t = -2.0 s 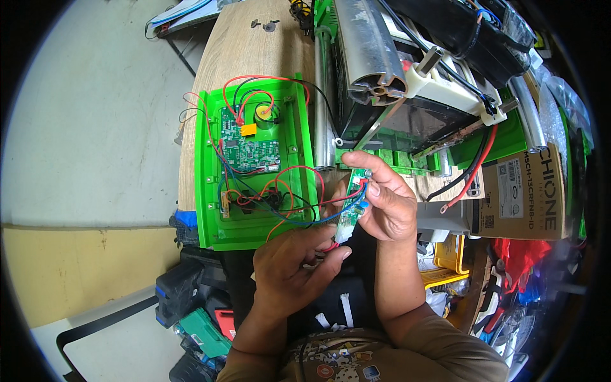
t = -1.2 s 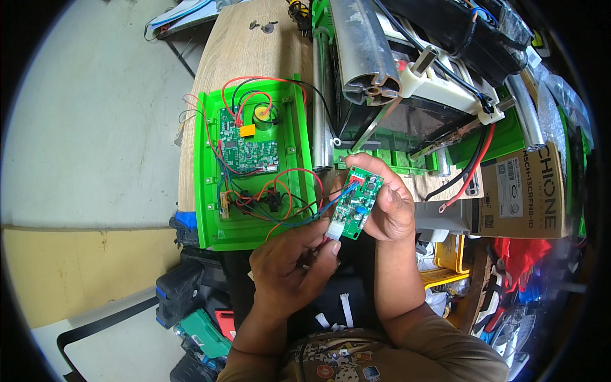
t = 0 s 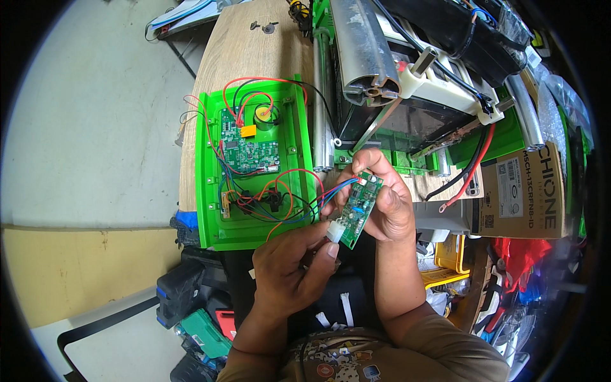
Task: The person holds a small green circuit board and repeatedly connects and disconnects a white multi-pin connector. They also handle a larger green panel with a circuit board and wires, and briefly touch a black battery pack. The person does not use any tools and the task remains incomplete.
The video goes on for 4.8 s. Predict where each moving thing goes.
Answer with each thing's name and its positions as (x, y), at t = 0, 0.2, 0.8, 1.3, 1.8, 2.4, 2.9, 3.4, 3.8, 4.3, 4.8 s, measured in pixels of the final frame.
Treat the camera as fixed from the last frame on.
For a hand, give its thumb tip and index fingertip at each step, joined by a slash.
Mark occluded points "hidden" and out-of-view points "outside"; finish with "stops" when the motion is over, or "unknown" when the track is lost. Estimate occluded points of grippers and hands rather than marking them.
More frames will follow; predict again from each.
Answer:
small green circuit board: (357, 209) (357, 209) (358, 210) (358, 211) (359, 211) (359, 212) (359, 212) (358, 210) (355, 204) (354, 203) (356, 197)
right hand: (390, 193)/(356, 166) (389, 193)/(355, 166) (389, 192)/(357, 167) (390, 193)/(357, 168) (388, 197)/(359, 169) (387, 196)/(358, 168) (386, 197)/(357, 168) (389, 193)/(350, 164) (388, 184)/(343, 158) (386, 183)/(343, 159) (393, 188)/(345, 153)

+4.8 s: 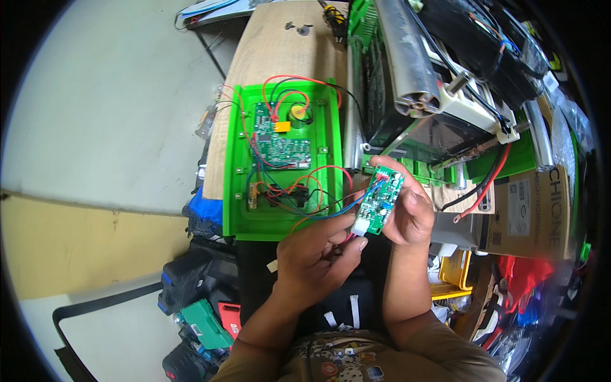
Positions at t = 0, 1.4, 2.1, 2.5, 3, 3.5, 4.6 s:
small green circuit board: (380, 200) (381, 168) (358, 176) (364, 178) (364, 178) (377, 166) (377, 162)
thin red and black wire with small white plug: (229, 98) (223, 129) (213, 125) (213, 101) (165, 132) (139, 144) (194, 180)
left hand: (359, 245)/(348, 217) (213, 129)/(214, 115) (208, 129)/(212, 124) (207, 103)/(208, 94) (137, 136)/(137, 131) (110, 233)/(100, 177) (180, 130)/(190, 113)
right hand: (415, 195)/(373, 158) (398, 181)/(371, 174) (336, 205)/(366, 157) (338, 200)/(367, 161) (340, 202)/(368, 162) (368, 192)/(378, 156) (384, 186)/(381, 153)

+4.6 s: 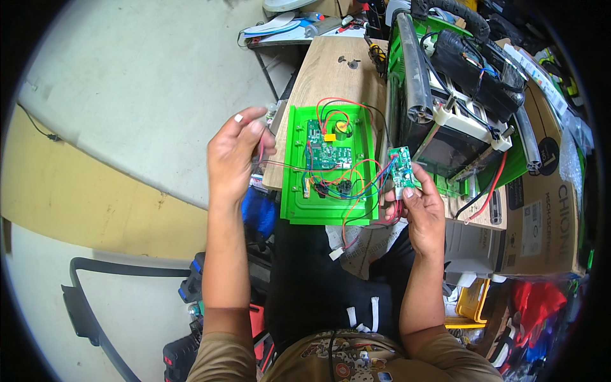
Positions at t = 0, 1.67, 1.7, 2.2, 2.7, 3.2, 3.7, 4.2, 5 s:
small green circuit board: (402, 171) (398, 178) (398, 178) (396, 172) (401, 175) (395, 183) (392, 198) (388, 183) (389, 178)
thin red and black wire with small white plug: (262, 160) (316, 146) (316, 146) (317, 144) (314, 146) (307, 135) (306, 135) (311, 138) (314, 144)
left hand: (258, 122)/(265, 113) (321, 146)/(321, 127) (321, 146)/(321, 127) (321, 144)/(322, 127) (316, 136)/(321, 130) (385, 204)/(397, 164) (386, 209)/(398, 180) (383, 202)/(384, 153) (370, 172)/(366, 163)
right hand: (406, 189)/(406, 165) (403, 196)/(407, 174) (403, 196)/(407, 174) (401, 193)/(405, 172) (411, 192)/(406, 168) (408, 202)/(399, 173) (398, 212)/(399, 185) (409, 194)/(391, 174) (425, 210)/(397, 168)

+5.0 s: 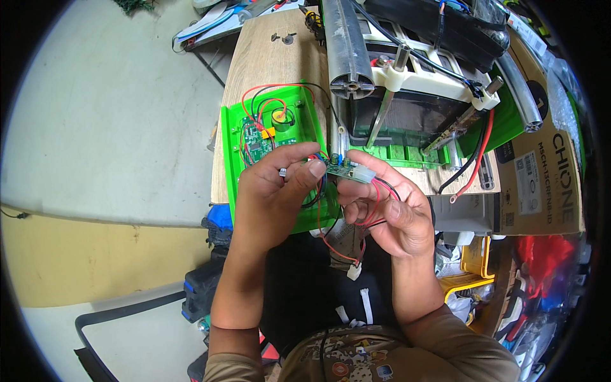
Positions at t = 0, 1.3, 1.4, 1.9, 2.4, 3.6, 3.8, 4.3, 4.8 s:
small green circuit board: (344, 170) (349, 181) (349, 181) (348, 179) (348, 180) (358, 153) (356, 158) (353, 174) (358, 175)
thin red and black wire with small white plug: (245, 151) (246, 151) (246, 151) (246, 150) (246, 148) (232, 122) (228, 130) stops
left hand: (319, 167)/(314, 154) (330, 163)/(323, 165) (331, 163)/(324, 164) (329, 164)/(323, 163) (326, 166)/(321, 160) (208, 140)/(206, 122) (205, 142)/(205, 127) (208, 144)/(209, 133) (209, 146)/(209, 133)
right hand: (395, 205)/(354, 153) (375, 200)/(366, 162) (375, 199)/(366, 163) (378, 198)/(365, 161) (377, 201)/(364, 162) (369, 185)/(375, 146) (366, 192)/(372, 156) (363, 198)/(370, 173) (361, 200)/(373, 176)

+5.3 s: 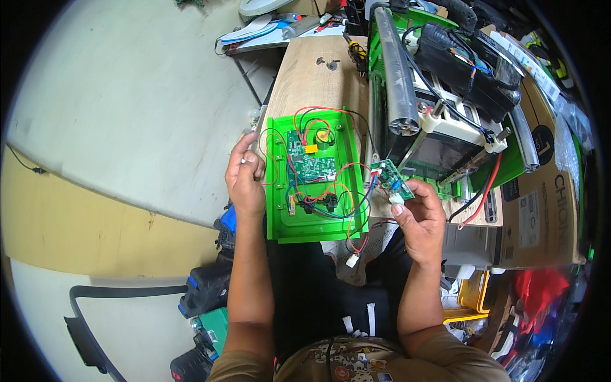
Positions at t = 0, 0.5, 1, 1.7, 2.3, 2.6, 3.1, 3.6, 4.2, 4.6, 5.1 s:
thin red and black wire with small white plug: (272, 141) (274, 151) (274, 143) (268, 136) (266, 134) stops
left hand: (251, 157)/(254, 135) (257, 150)/(245, 132) (270, 156)/(264, 148) (269, 154)/(270, 148) (266, 152)/(268, 146) (260, 152)/(267, 146) (258, 151)/(262, 144) (252, 151)/(263, 147) (248, 154)/(262, 154) (258, 153)/(267, 154) (266, 152)/(266, 150)

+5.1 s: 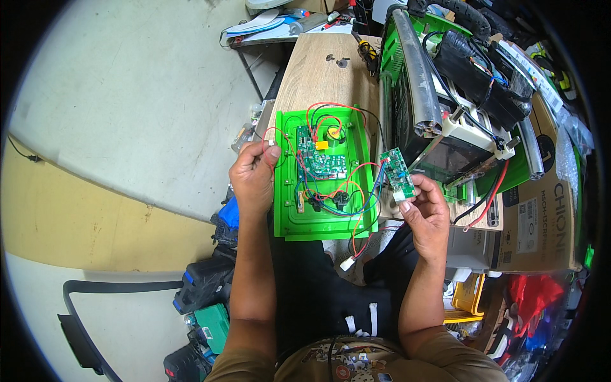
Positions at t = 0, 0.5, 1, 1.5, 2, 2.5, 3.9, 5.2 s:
small green circuit board: (397, 174) (396, 175) (393, 175) (389, 175) (383, 176) (380, 178) hidden hidden
thin red and black wire with small white plug: (274, 129) (278, 134) (283, 152) (281, 144) (268, 146) stops
left hand: (274, 147)/(274, 145) (267, 149)/(269, 142) (269, 148)/(263, 143) (264, 151)/(265, 139) (389, 29)/(381, 17) (483, 64)/(486, 40) (489, 72)/(498, 50) (490, 69)/(496, 48)

